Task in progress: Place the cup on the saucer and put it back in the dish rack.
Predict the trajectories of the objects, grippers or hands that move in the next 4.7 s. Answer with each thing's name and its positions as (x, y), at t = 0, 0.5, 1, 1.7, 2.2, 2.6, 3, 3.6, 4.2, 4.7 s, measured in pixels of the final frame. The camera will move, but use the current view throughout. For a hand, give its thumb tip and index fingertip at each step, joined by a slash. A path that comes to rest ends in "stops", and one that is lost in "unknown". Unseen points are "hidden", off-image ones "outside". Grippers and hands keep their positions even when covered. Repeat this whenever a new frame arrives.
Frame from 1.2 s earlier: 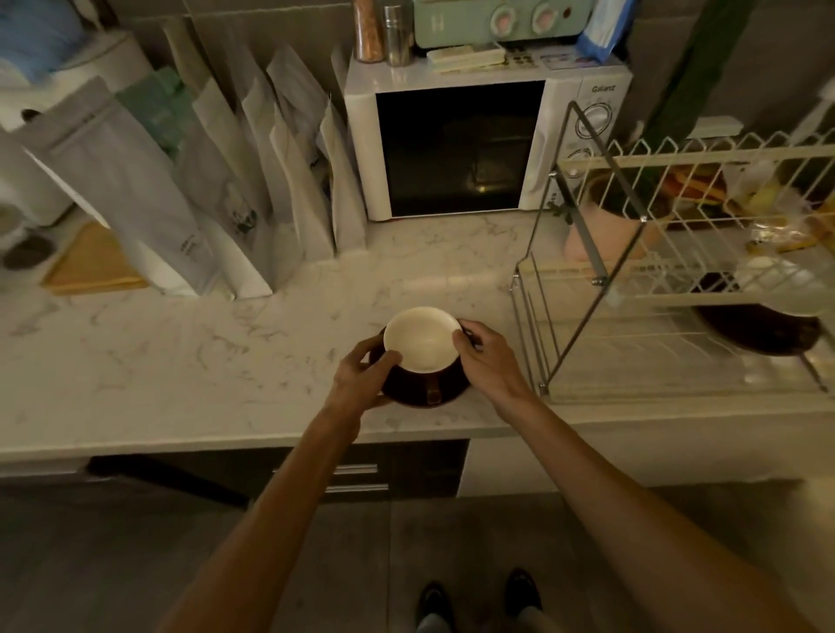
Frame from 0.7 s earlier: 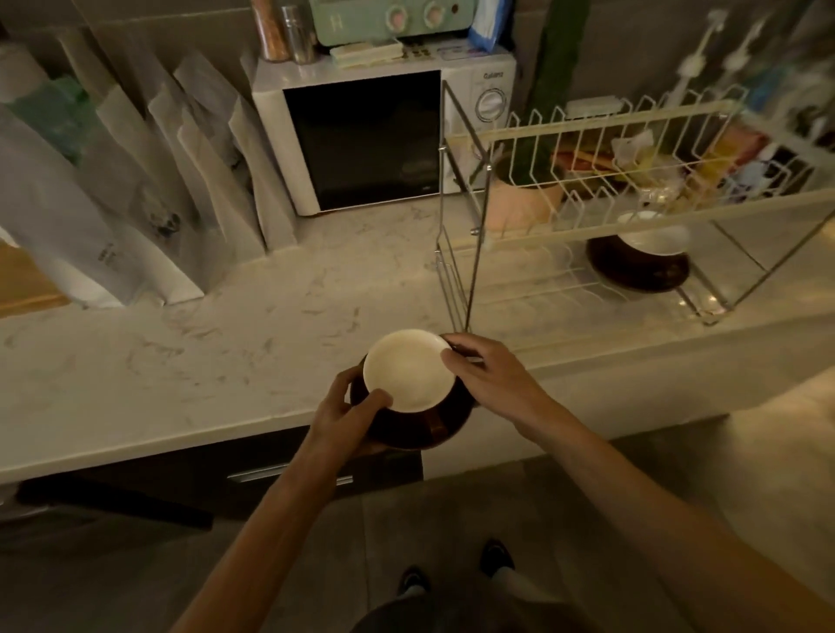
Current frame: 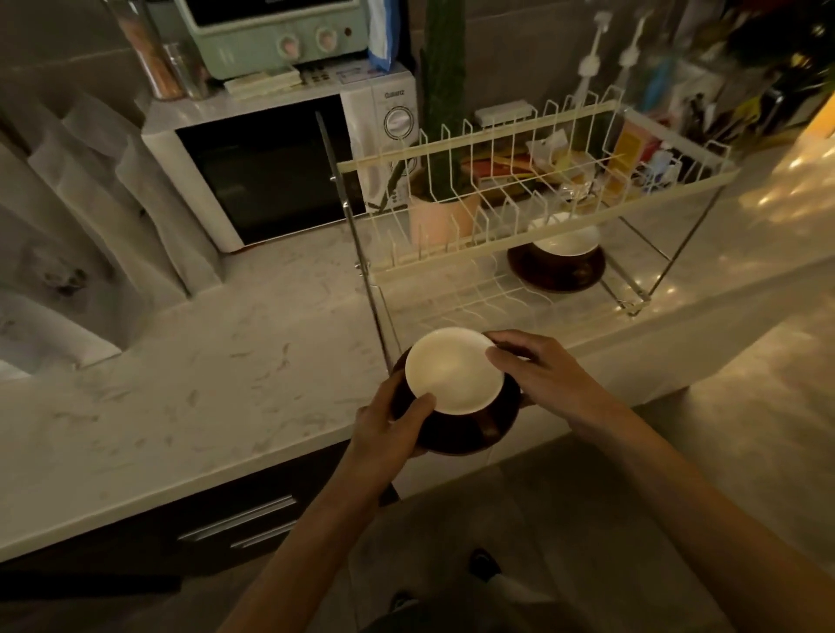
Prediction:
cup on dark brown saucer: (457, 388) (479, 320) (446, 296) (436, 289) stops
left hand: (429, 391)/(415, 361) (458, 314)/(442, 296) (423, 283)/(415, 276) (413, 270)/(432, 273) (432, 272)/(415, 256) (522, 267)/(513, 244) (551, 245)/(520, 238) (548, 252)/(537, 261) (543, 251)/(512, 250) (539, 251)/(514, 250)
right hand: (488, 346)/(477, 332) (512, 285)/(502, 272) (469, 261)/(467, 250) (459, 260)/(449, 254) (476, 255)/(471, 263) (551, 245)/(560, 220) (593, 232)/(598, 226) (587, 232)/(577, 238) stops

